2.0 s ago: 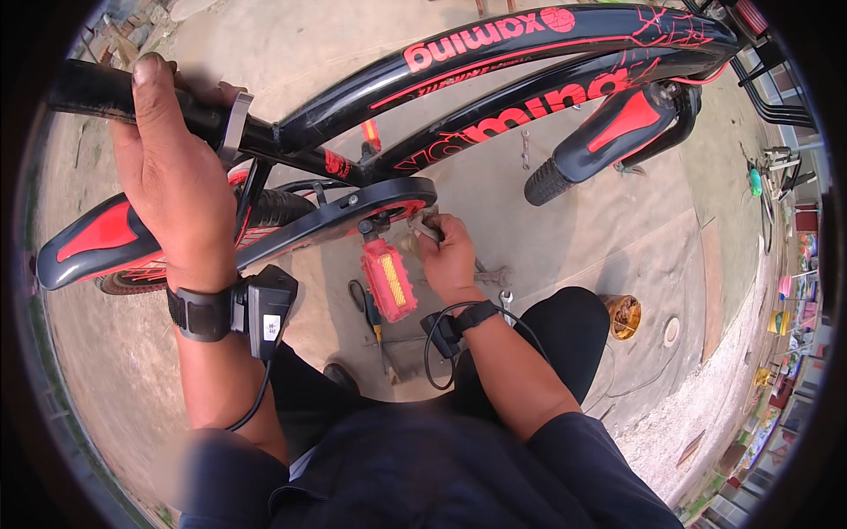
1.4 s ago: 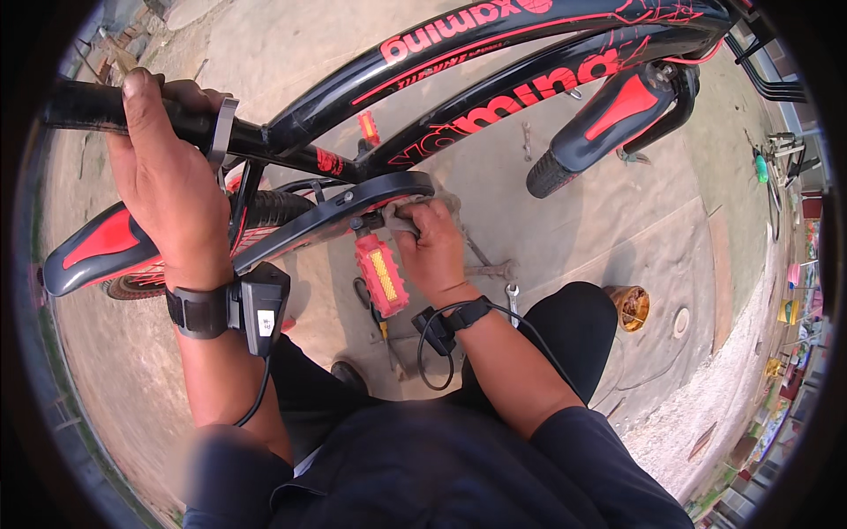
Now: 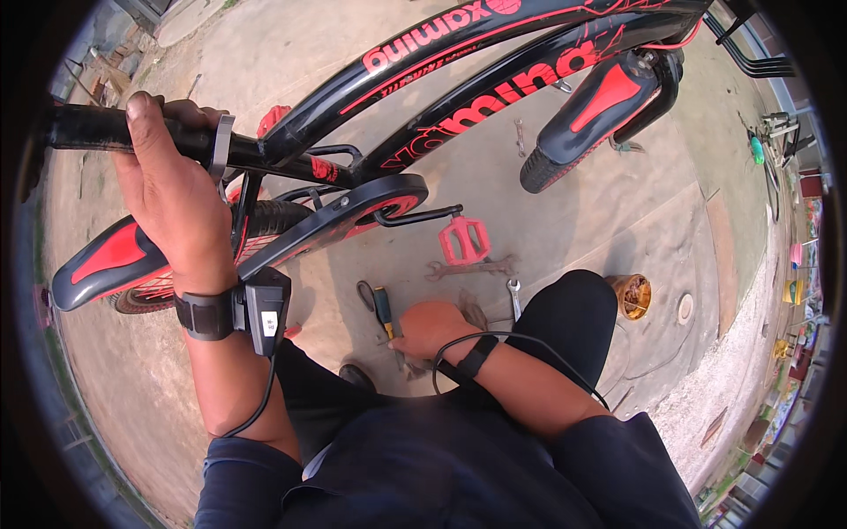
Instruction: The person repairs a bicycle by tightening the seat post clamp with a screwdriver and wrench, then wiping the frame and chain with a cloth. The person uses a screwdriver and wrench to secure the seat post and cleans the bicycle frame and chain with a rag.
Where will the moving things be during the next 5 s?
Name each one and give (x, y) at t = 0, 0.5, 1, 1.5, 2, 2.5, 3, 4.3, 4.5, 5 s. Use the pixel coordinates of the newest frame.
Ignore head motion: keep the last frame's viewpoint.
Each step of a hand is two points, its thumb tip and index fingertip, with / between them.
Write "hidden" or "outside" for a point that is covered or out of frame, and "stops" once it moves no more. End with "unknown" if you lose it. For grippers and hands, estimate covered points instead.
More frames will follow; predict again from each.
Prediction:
grey-brown cloth rag: (410, 360) (416, 363) (415, 331) (406, 316) (404, 312) (398, 310) (390, 310) (301, 118) (296, 142) (391, 167)
black and red bicycle: (390, 122) (391, 123) (403, 125) (389, 131) (380, 134) (373, 127) stops
red pedal on black crank: (464, 242) (464, 242) (362, 278) stops
left hand: (138, 98)/(164, 104) (143, 95)/(168, 102) (146, 97)/(173, 104) (148, 93)/(172, 94) (152, 96)/(181, 93) (153, 99)/(182, 98) (162, 104)/(184, 104) (176, 96)/(195, 101) stops
right hand: (396, 343)/(417, 332) (394, 357)/(410, 341) (393, 323)/(410, 306) (385, 307)/(396, 289) (382, 302)/(390, 287) (378, 307)/(382, 290) (373, 310)/(374, 298) (320, 133)/(290, 104) (310, 182)/(278, 158) (413, 168)/(388, 148)

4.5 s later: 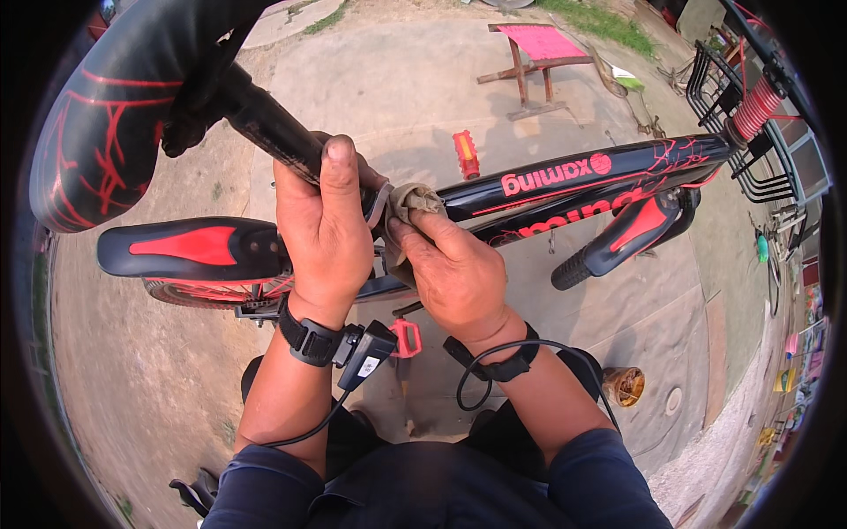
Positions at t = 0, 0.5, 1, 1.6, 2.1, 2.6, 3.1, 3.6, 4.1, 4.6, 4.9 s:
grey-brown cloth rag: (410, 216) (463, 251) (442, 267) (507, 305) (447, 366) (422, 500) hidden hidden hidden hidden hidden
left hand: (341, 143)/(344, 151) (343, 139)/(346, 148) (334, 139)/(341, 147) (335, 139)/(342, 146) (337, 173)/(347, 173) (360, 353)/(345, 311) unknown
right hand: (411, 252)/(395, 226) (480, 256)/(465, 235) (459, 268)/(441, 256) (519, 301)/(508, 289) (443, 367)/(434, 354) (439, 511)/(413, 472) unknown

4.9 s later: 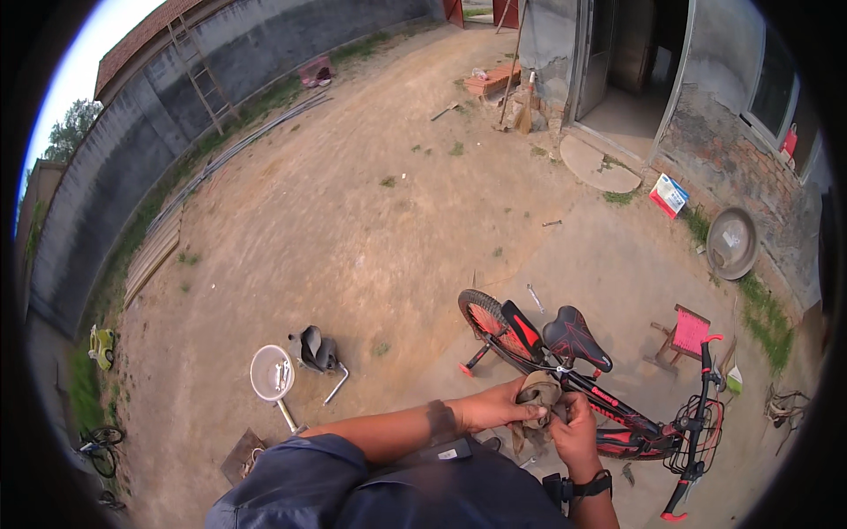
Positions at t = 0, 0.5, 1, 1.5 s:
grey-brown cloth rag: (537, 399) (522, 416) (519, 461) (527, 490)
left hand: (541, 414)/(550, 388) (516, 414)/(539, 411) (519, 463)/(528, 455) (521, 494)/(542, 481)
right hand: (548, 414)/(558, 395) (538, 417)/(531, 408) (509, 470)/(532, 467) outside

